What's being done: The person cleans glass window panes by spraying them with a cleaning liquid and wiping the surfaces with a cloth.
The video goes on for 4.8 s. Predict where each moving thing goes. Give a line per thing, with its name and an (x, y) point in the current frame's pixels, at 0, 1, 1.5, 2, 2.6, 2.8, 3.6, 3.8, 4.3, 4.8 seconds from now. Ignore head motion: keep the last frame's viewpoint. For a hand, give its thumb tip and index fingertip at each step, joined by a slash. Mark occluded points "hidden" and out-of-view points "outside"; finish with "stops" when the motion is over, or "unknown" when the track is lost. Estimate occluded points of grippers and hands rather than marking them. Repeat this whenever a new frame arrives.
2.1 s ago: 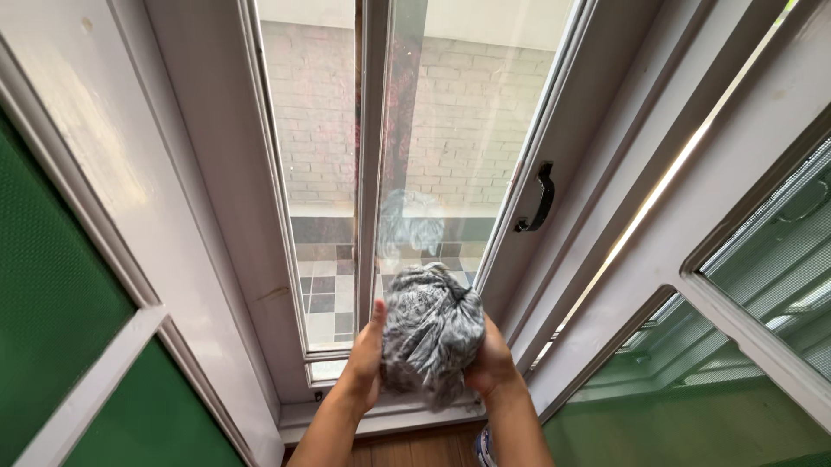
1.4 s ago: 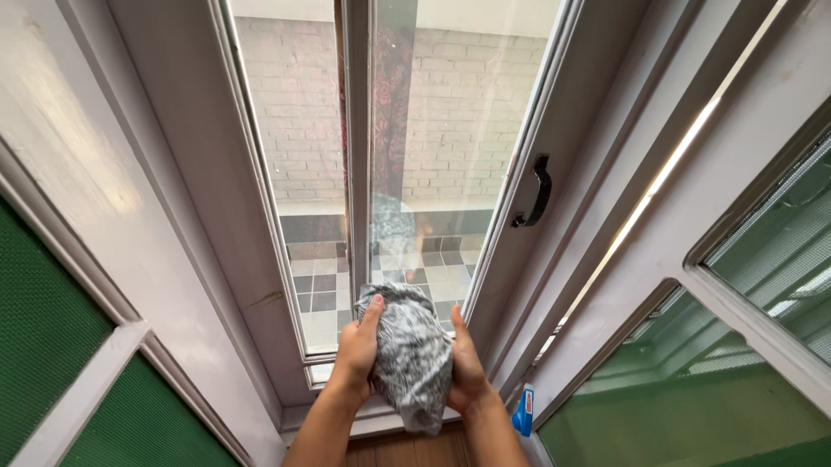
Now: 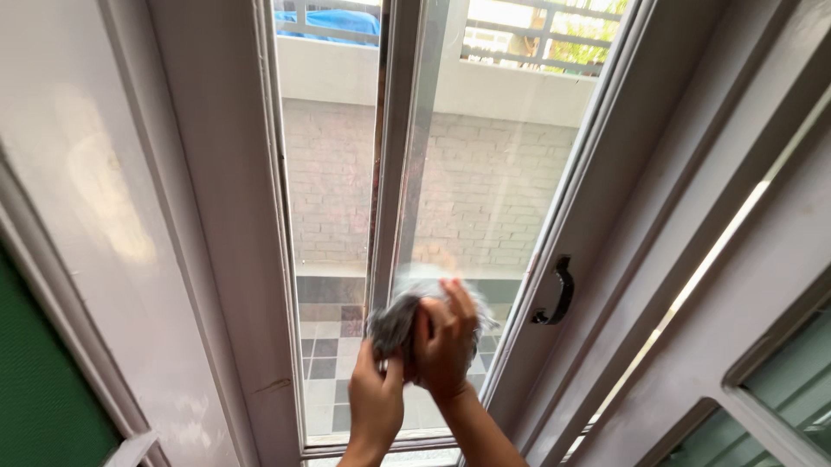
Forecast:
grey patterned cloth: (413, 320) (455, 260) (438, 305) (478, 163) (463, 227) (497, 126) (572, 60) (524, 38) (565, 127) (623, 153)
left hand: (401, 346)/(396, 342) (368, 298)/(369, 285) (380, 280)/(385, 270) (383, 224)/(390, 180) (402, 84)/(432, 20) (436, 86)/(444, 35) (420, 88)/(453, 19) (427, 91)/(452, 21) (432, 108)/(437, 62) (453, 167)/(461, 110)
right hand: (417, 310)/(429, 298) (419, 286)/(428, 257) (406, 314)/(400, 293) (443, 174)/(456, 129) (437, 228)/(440, 195) (465, 126)/(472, 71) (561, 25)/outside (501, 26)/outside (521, 124)/(526, 90) (612, 137)/(651, 102)

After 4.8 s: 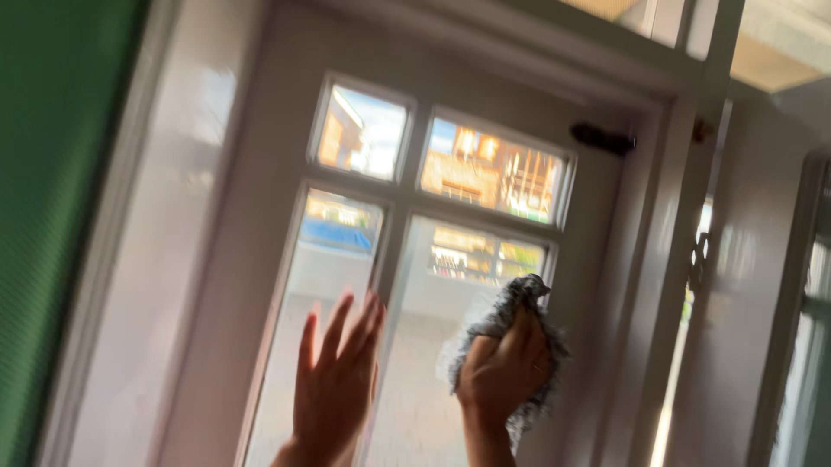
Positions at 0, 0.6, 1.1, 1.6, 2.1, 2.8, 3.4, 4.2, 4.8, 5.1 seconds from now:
grey patterned cloth: (509, 344) (451, 459) (479, 362) outside outside outside outside outside outside outside
left hand: (372, 352)/(378, 307) (355, 324)/(369, 288) outside outside outside outside outside outside outside outside
right hand: (499, 331)/(523, 305) (433, 454)/(461, 426) (446, 375)/(489, 343) outside outside outside outside outside outside outside

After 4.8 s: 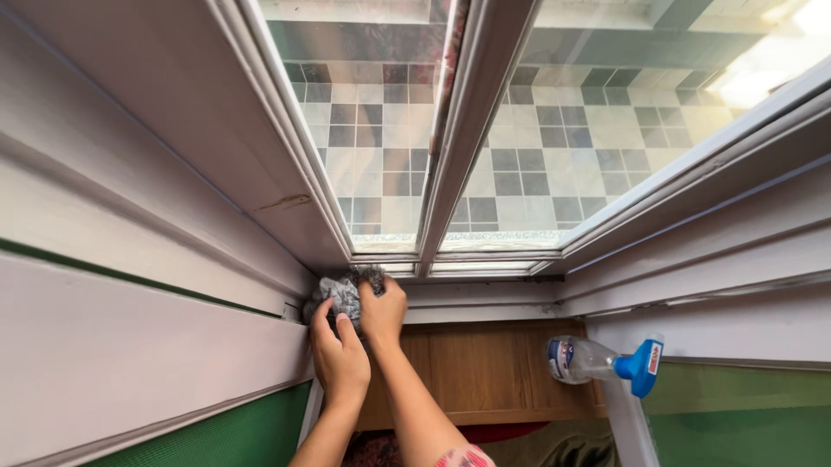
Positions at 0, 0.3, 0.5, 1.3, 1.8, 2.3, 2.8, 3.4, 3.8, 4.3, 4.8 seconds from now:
grey patterned cloth: (341, 296) (361, 292) (338, 298) (493, 464) outside outside outside outside outside outside outside
clear spray bottle with blue nozzle: (597, 362) (597, 362) (597, 362) (597, 362) (597, 362) (597, 362) (597, 362) (581, 375) (593, 432) outside outside
left hand: (345, 317)/(335, 302) (353, 320)/(345, 305) (354, 322)/(347, 307) (484, 416)/(474, 383) outside outside outside outside outside outside outside
right hand: (364, 279)/(372, 282) (386, 278)/(395, 277) (354, 283)/(368, 272) (510, 442)/(511, 416) outside outside outside (596, 356)/(604, 358) (603, 450)/(606, 434) outside outside

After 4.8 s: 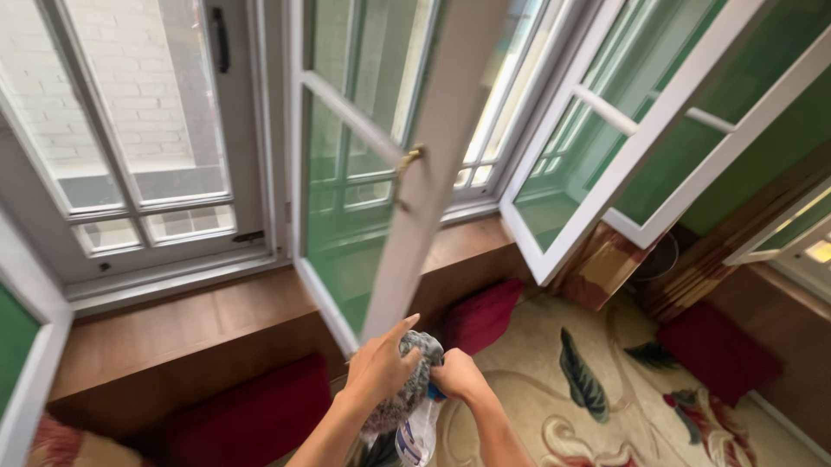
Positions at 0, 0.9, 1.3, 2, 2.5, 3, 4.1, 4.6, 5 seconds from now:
grey patterned cloth: (406, 379) (285, 448) outside outside (176, 432) (270, 350) (267, 224) (284, 178) (290, 123)
clear spray bottle with blue nozzle: (421, 423) (344, 373) (158, 418) (56, 448) (229, 335) (278, 284) (302, 214) (317, 191) (308, 133)
white-framed mesh screen shutter: (370, 130) (225, 145) outside outside outside stops
left hand: (418, 353)/(411, 311) (277, 372)/(256, 325) (49, 427)/outside outside (237, 362)/(219, 314) (291, 298)/(278, 298) (318, 203)/(301, 214) (264, 147)/(253, 153) (247, 98)/(259, 116)
right hand: (424, 371)/(430, 382) (347, 326)/(349, 338) (153, 371)/(164, 386) (57, 396)/(71, 415) (217, 309)/(239, 323) (264, 278)/(287, 283) (289, 224)/(288, 199) (306, 166)/(300, 160) (289, 106)/(289, 117)

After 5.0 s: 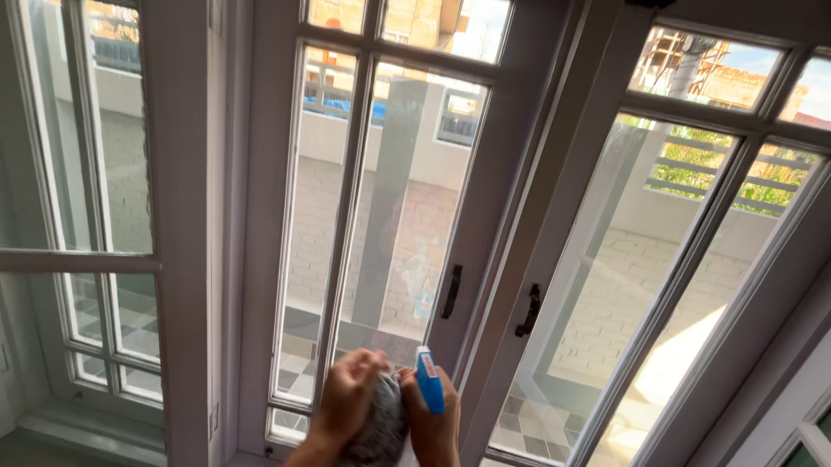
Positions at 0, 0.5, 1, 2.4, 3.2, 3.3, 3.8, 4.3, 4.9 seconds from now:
grey patterned cloth: (380, 418) (309, 405) (234, 391) outside stops
clear spray bottle with blue nozzle: (422, 409) (386, 415) (341, 454) outside (355, 326) (366, 310) (398, 236) (391, 164) (419, 107)
left hand: (370, 348)/(380, 366) (339, 318)/(345, 331) (316, 353)/(317, 359) (316, 397)/(321, 418) (369, 276)/(388, 265) (393, 278)/(400, 244) (443, 186)/(432, 154) (425, 133)/(394, 111) (438, 111)/(405, 88)
right hand: (409, 372)/(407, 381) (355, 365)/(366, 368) (353, 362)/(360, 377) (359, 396)/(362, 407) (374, 232)/(378, 247) (394, 211)/(396, 226) (406, 95)/(414, 114) (377, 72)/(391, 93) (408, 55)/(411, 87)

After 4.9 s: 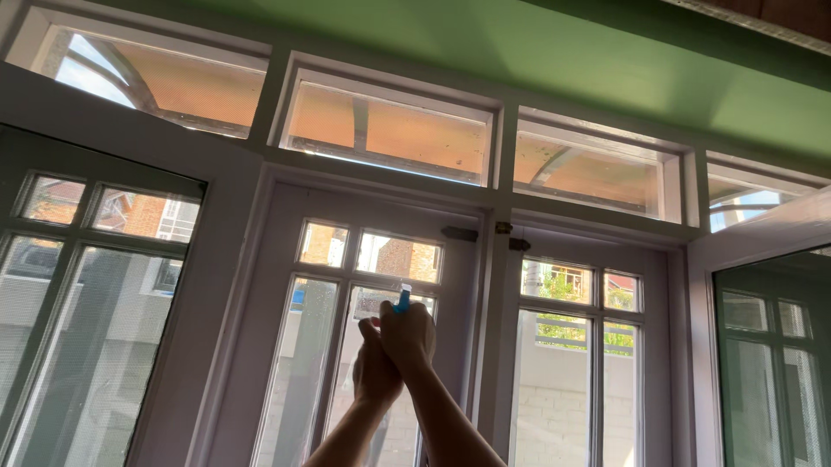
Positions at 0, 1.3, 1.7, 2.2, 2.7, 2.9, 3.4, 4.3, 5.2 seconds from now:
clear spray bottle with blue nozzle: (395, 337) outside outside outside outside outside outside outside outside
left hand: (408, 338)/(381, 324) (274, 458)/(283, 465) outside outside outside outside outside outside outside
right hand: (387, 307)/(389, 325) (268, 438)/(278, 458) outside outside outside outside outside outside outside

